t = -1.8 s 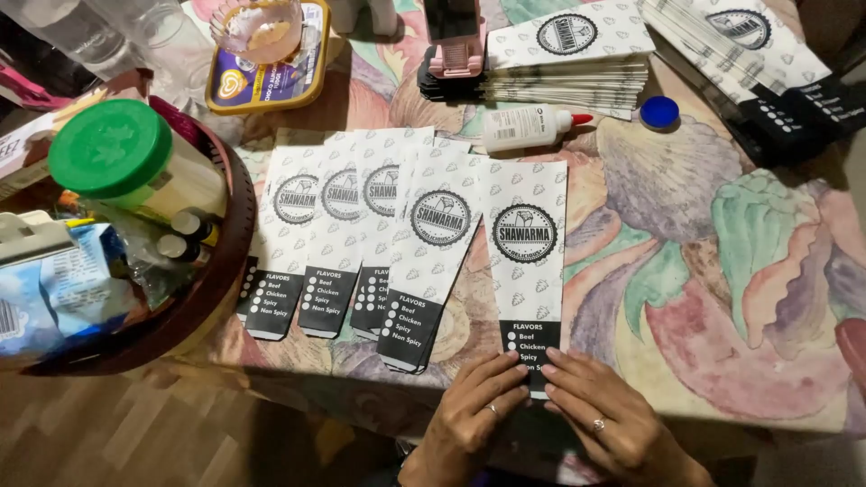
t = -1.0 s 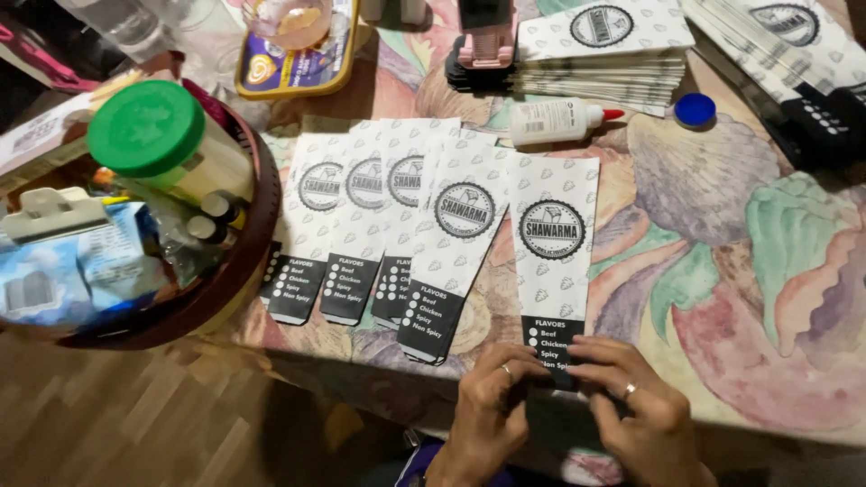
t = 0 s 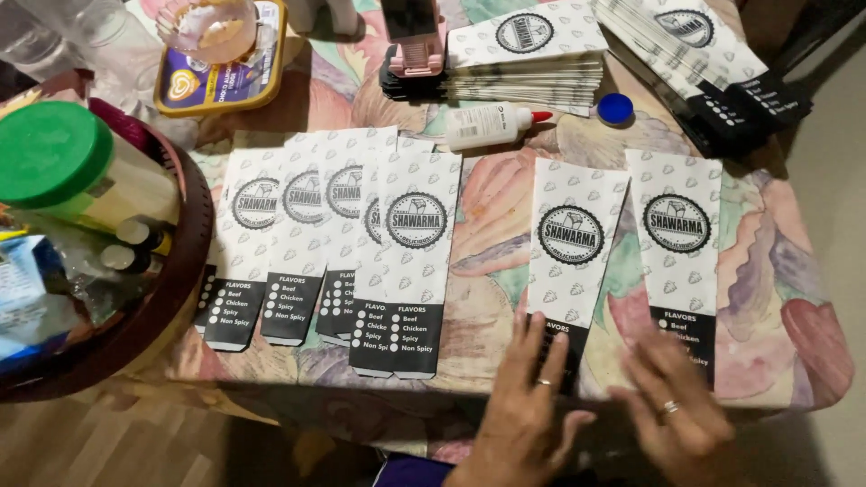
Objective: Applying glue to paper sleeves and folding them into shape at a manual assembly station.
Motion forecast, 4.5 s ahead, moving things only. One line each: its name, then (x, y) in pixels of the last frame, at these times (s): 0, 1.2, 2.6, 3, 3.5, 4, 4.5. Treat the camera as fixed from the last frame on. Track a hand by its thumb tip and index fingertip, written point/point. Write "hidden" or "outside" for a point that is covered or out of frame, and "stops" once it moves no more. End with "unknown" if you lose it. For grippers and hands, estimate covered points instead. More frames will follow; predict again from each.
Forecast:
shawarma paper sleeve: (678, 264) (680, 258) (781, 265) (783, 266) (778, 261) stops
shawarma paper sleeve: (566, 271) (570, 271) (690, 269) (702, 271) (708, 266) stops
shawarma paper sleeve: (415, 257) (415, 257) (415, 257) (415, 257) (415, 257) (519, 261) (541, 267)
left hand: (593, 408)/(563, 338) (568, 385)/(559, 383) (709, 385)/(713, 355) (725, 413)/(738, 360) (645, 396)/(660, 329) (532, 335)/(514, 288) (519, 380)/(533, 360)
right hand: (612, 389)/(623, 354) (587, 392)/(588, 387) (796, 383)/(801, 354) (815, 386)/(816, 359) unknown

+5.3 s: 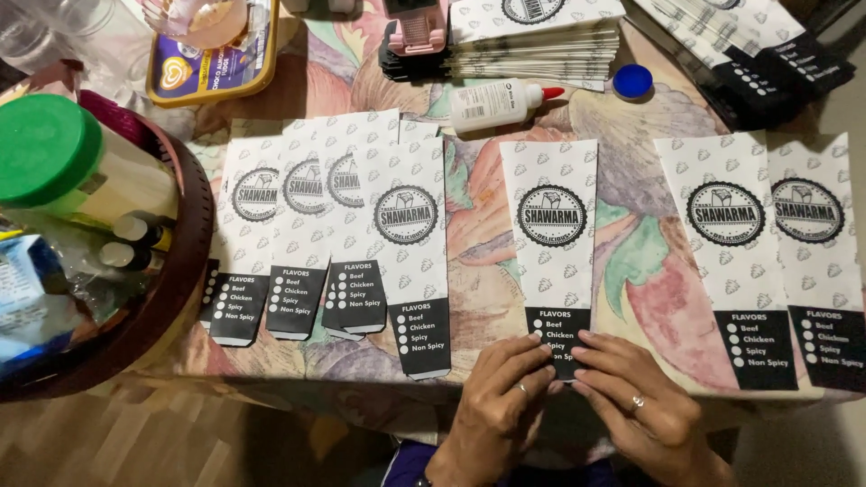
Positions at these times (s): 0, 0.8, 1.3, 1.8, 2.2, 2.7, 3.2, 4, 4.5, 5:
shawarma paper sleeve: (553, 254) (551, 250) (555, 246) (626, 247) (671, 249) (680, 248) (672, 245) (672, 245) (672, 245) (681, 241)
shawarma paper sleeve: (409, 253) (409, 253) (409, 253) (409, 253) (409, 253) (409, 253) (506, 250) (520, 247) (524, 241) (606, 243)
left hand: (558, 383)/(552, 371) (552, 365)/(548, 364) (537, 365)/(560, 353) (627, 391)/(652, 332) (693, 386)/(696, 336) (673, 367)/(671, 336) (526, 337)/(526, 292) (521, 378)/(524, 365) (498, 367)/(524, 336) (589, 391)/(613, 336)
right hand: (576, 386)/(576, 376) (573, 371)/(577, 368) (588, 366)/(578, 365) (759, 373)/(765, 351) (760, 376)/(771, 352) (810, 362)/(821, 343) (683, 374)/(677, 349) (543, 382)/(542, 370) (567, 368)/(554, 366) (687, 366)/(693, 342)

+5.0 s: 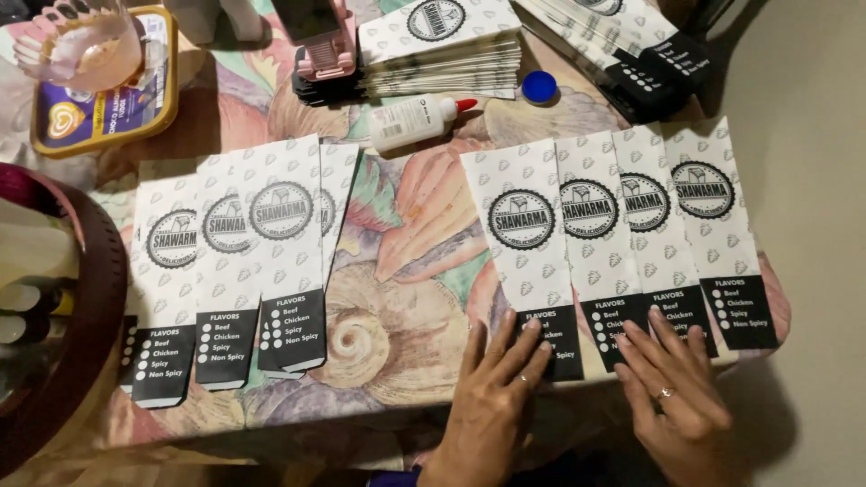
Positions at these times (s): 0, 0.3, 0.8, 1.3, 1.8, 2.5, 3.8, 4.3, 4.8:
shawarma paper sleeve: (287, 248) (287, 248) (328, 253) (384, 268) (410, 276) (426, 272) (485, 264) stops
shawarma paper sleeve: (330, 235) (330, 235) (330, 235) (330, 235) (330, 235) (330, 235) (330, 235) (332, 266) (380, 268)
left hand: (536, 404)/(549, 346) (547, 391)/(559, 347) (378, 351)/(360, 298) (434, 366)/(421, 330) (445, 440)/(446, 351) (441, 399)/(437, 390) (493, 412)/(508, 357) (412, 373)/(321, 326) (468, 397)/(418, 347)
right hand: (621, 365)/(621, 342) (625, 364)/(622, 343) (556, 392)/(555, 360) (492, 406)/(480, 375) (457, 414)/(446, 379) (466, 402)/(462, 390) (569, 377)/(555, 355) (557, 365)/(551, 341) (486, 395)/(480, 363)

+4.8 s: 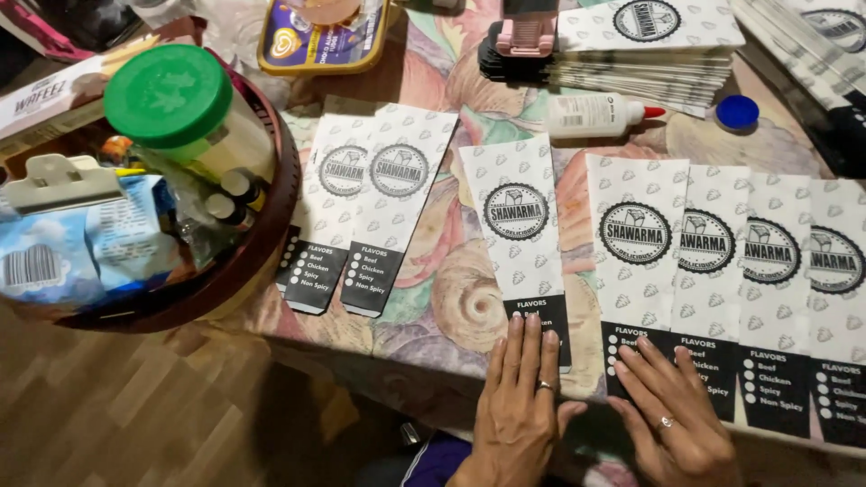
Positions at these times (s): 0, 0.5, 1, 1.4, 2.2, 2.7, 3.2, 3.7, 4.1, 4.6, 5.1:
shawarma paper sleeve: (525, 250) (528, 248) (525, 248) (562, 251) (571, 262) stops
shawarma paper sleeve: (387, 206) (387, 206) (387, 206) (387, 206) (387, 206) (387, 206) (387, 206) (392, 217) (505, 244) (510, 250) (509, 250)
left hand: (591, 399)/(554, 335) (527, 340)/(517, 305) (537, 339)/(537, 294) (547, 331)/(544, 286) (553, 346)/(557, 307) (552, 394)/(560, 378) (543, 374)/(556, 366) (438, 314)/(372, 261) (554, 376)/(483, 306) (523, 395)/(489, 331) (480, 377)/(491, 356)
right hand: (611, 403)/(619, 369) (598, 401)/(606, 365) (545, 410)/(549, 368) (549, 396)/(557, 346) (567, 407)/(577, 379) (579, 403)/(578, 387) (579, 383)/(581, 387) (579, 389)/(567, 375) (576, 393)/(565, 371) (570, 393)/(561, 376) (503, 391)/(501, 367)

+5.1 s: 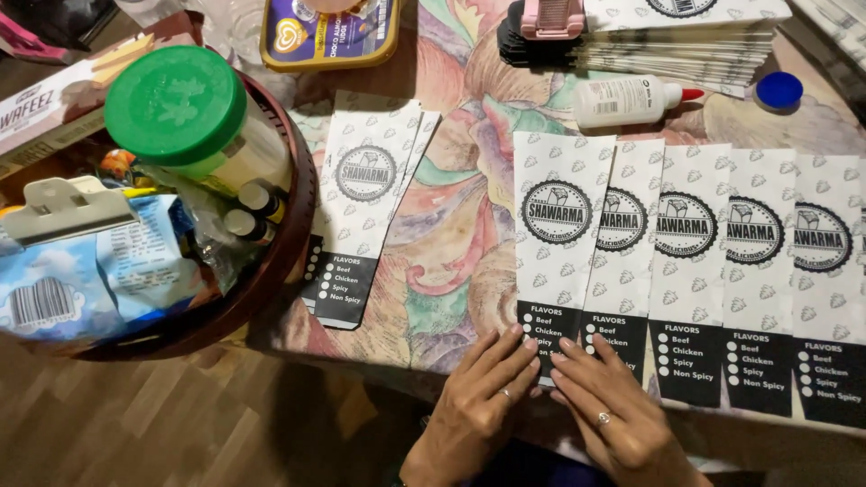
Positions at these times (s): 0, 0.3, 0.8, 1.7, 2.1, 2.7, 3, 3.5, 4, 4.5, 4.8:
shawarma paper sleeve: (359, 211) (359, 211) (359, 211) (447, 238) (472, 243) stops
left hand: (530, 385)/(541, 363) (535, 383)/(537, 365) (544, 371)/(538, 361) (519, 345)/(443, 282) (561, 358)/(484, 296) (479, 339)/(463, 300) (488, 333)/(467, 299) (468, 375)/(466, 345) (459, 365)/(463, 353) (455, 353)/(460, 343) (393, 304)/(382, 280)
right hand: (554, 398)/(553, 374) (554, 390)/(557, 375) (562, 380)/(561, 379) (562, 387)/(547, 366) (555, 384)/(545, 364) (564, 376)/(546, 360) (556, 376)/(544, 358) (493, 385)/(494, 361) (479, 374)/(480, 363) (486, 362)/(487, 360) (484, 362)/(485, 360)

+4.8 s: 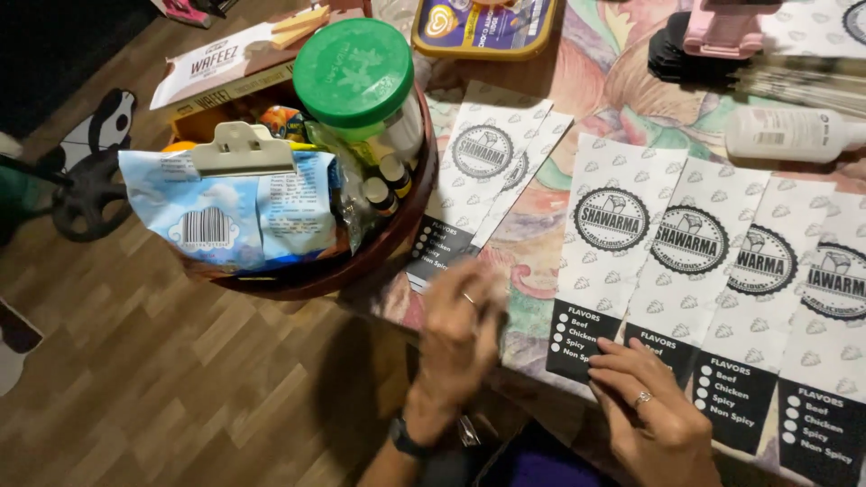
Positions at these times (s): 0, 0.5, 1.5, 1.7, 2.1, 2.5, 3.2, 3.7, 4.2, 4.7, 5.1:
shawarma paper sleeve: (465, 187) (463, 191) (498, 214) (515, 208) (522, 221) (503, 225) (472, 218) stops
shawarma paper sleeve: (501, 199) (495, 195) (537, 226) (559, 221) (559, 238) (549, 248) (534, 244) (532, 245) stops
left hand: (501, 299)/(496, 272) (478, 260)/(416, 228) (460, 283)/(461, 289) (470, 286)/(470, 288) (488, 289)/(483, 295) (460, 288)/(457, 294) (454, 286)/(440, 283) (494, 360)/(498, 342) (491, 338)/(500, 332) (477, 357)/(492, 337) (434, 339)/(438, 308)
right hand: (589, 378)/(592, 377) (592, 384)/(592, 376) (594, 386)/(585, 369) (594, 387)/(583, 369) (566, 384)/(564, 360) (527, 367)/(522, 345) (506, 364)/(516, 347) (510, 367)/(517, 359) (521, 355)/(524, 355) (522, 358)/(518, 353) (449, 342)/(452, 318)

